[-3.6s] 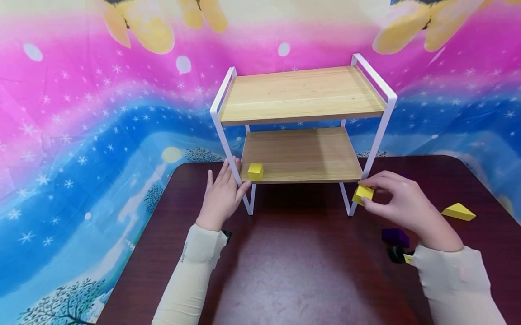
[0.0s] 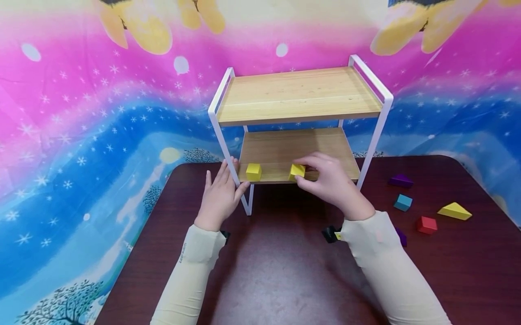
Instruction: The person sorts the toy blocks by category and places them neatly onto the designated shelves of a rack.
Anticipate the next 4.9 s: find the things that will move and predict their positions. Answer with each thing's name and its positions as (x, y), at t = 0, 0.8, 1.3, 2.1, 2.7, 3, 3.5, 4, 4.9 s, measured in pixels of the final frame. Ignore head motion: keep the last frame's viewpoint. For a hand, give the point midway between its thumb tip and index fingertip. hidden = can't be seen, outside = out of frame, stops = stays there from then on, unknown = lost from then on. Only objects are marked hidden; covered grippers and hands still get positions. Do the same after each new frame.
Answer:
yellow cube: (297, 172) (282, 172) (277, 172) stops
right hand: (297, 171) (282, 170) (277, 170) (277, 171) (277, 170) (281, 168) (288, 171) (298, 180) (321, 187)

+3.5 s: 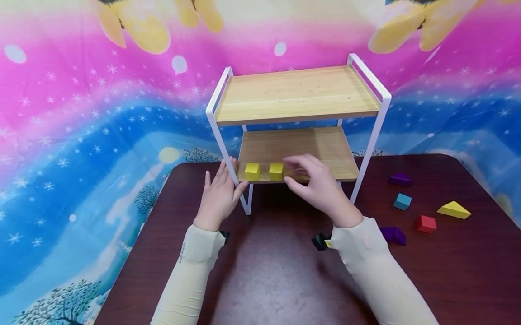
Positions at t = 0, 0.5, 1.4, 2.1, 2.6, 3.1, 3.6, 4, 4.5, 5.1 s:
right hand: (287, 171) (296, 179) (320, 187) (339, 191) (357, 190) (368, 188) (380, 187) (391, 187) (400, 187) (402, 187)

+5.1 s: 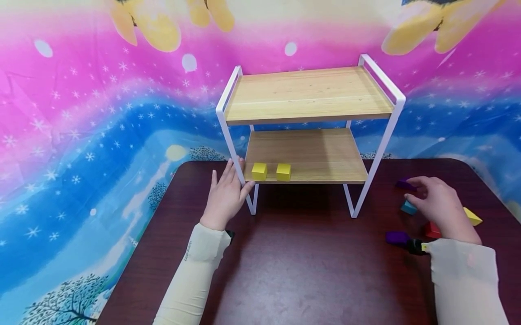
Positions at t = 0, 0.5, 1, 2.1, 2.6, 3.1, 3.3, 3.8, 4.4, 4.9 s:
teal cube: (409, 208) (409, 208) (409, 208) (409, 206) (409, 206) (408, 206) (407, 206) (406, 202) (402, 200) (401, 198)
right hand: (411, 191) (413, 195) (416, 199) (412, 203) (412, 203) (411, 203) (410, 203) (408, 199) (402, 198) (402, 197)

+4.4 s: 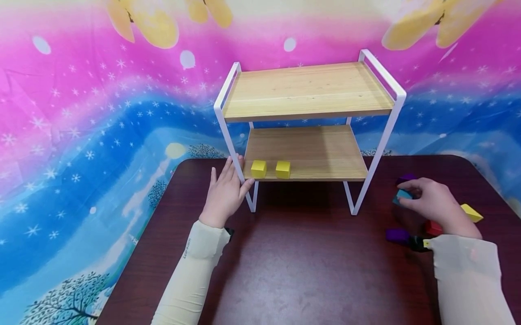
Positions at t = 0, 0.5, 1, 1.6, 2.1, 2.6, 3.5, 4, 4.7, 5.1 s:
teal cube: (402, 198) (401, 196) (400, 196) (395, 200) (390, 202) (381, 205) (364, 203) (356, 198) (344, 194) (340, 192)
right hand: (403, 195) (402, 195) (399, 195) (395, 199) (390, 201) (380, 204) (362, 202) (355, 198) (343, 195) (338, 192)

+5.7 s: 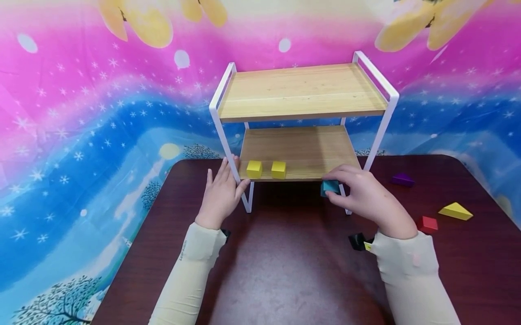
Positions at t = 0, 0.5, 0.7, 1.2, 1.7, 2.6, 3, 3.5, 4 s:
teal cube: (330, 188) (325, 182) (322, 180) (318, 176) (314, 170) (301, 168) stops
right hand: (327, 187) (323, 181) (321, 179) (316, 174) (311, 168) (299, 167) stops

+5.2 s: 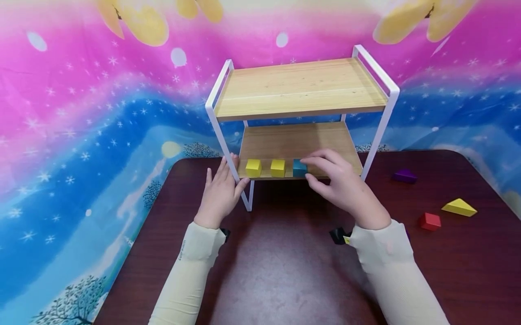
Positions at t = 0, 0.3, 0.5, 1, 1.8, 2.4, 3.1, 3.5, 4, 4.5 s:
right hand: (307, 171) (314, 177) (319, 180) (332, 187) (369, 188) (390, 188) (408, 193) (420, 196) (437, 202) (439, 210)

